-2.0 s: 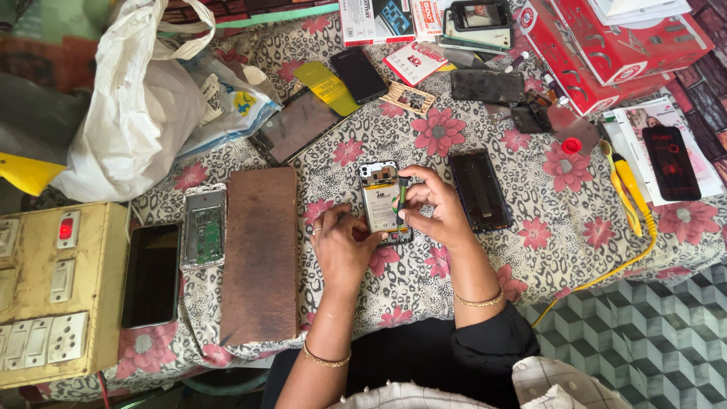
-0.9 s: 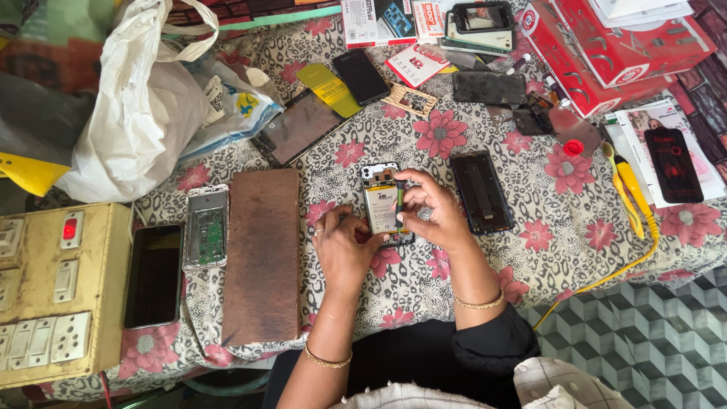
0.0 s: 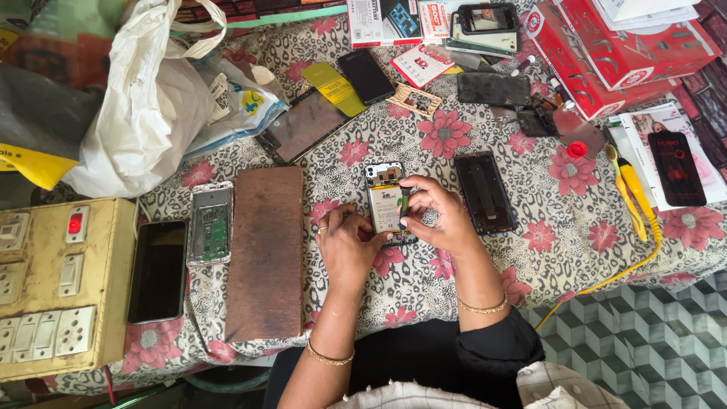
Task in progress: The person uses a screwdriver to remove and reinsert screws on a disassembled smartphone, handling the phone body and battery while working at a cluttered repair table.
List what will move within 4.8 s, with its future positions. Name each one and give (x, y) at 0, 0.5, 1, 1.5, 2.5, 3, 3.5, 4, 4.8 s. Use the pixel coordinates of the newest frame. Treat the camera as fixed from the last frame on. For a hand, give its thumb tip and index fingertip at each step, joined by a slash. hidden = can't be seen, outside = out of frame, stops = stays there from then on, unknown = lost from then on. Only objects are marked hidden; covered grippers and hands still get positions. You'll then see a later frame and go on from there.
green and black precision screwdriver: (404, 209) (408, 211) (408, 214) (416, 218) (414, 214) (415, 218) (418, 214) (420, 215) (416, 223)
left hand: (388, 239)/(368, 232) (388, 239)/(368, 232) (389, 238)/(368, 234) (385, 230)/(368, 233) (300, 213)/(313, 213) (305, 213)/(321, 214) (385, 226)/(379, 239) (385, 224)/(378, 239) (365, 220)/(357, 212)
right hand: (403, 222)/(404, 182) (407, 229)/(413, 200) (401, 234)/(411, 201) (403, 233)/(427, 204) (406, 230)/(421, 193) (411, 232)/(422, 192) (412, 232)/(429, 192) (409, 227)/(430, 188) (419, 232)/(425, 197)

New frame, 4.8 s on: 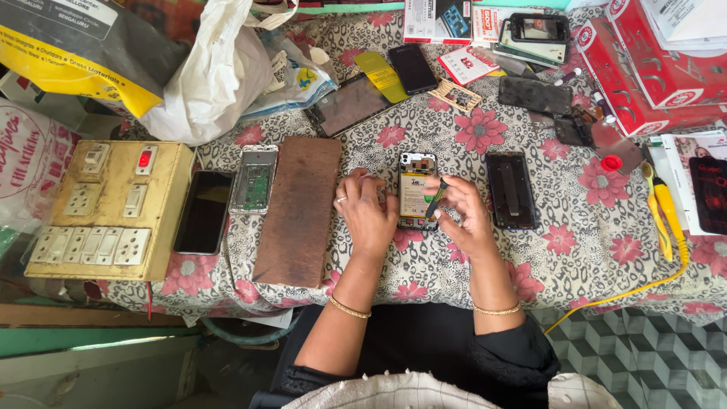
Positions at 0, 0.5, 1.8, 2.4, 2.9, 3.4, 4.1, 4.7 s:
green and black precision screwdriver: (434, 202) (438, 202) (434, 200) (455, 192) (598, 203) (576, 183) (566, 159) (562, 158)
right hand: (436, 212)/(446, 178) (427, 217)/(451, 179) (429, 212)/(443, 178) (442, 196)/(469, 166) (609, 195)/(664, 196) (584, 182)/(613, 167) (578, 149)/(604, 133) (579, 148)/(605, 134)

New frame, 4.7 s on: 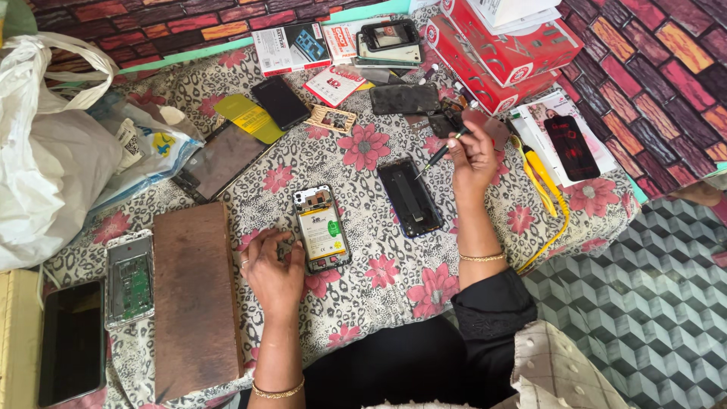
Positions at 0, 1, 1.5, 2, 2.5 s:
green and black precision screwdriver: (441, 153) (343, 205) (343, 210) (346, 215) (307, 235)
left hand: (295, 246)/(285, 234) (320, 252)/(314, 234) (316, 246)/(316, 241) (315, 249)/(310, 242) (254, 243)/(265, 241)
right hand: (451, 140)/(467, 123) (358, 189)/(371, 166) (356, 196)/(369, 174) (363, 205)/(376, 182) (328, 236)/(349, 226)

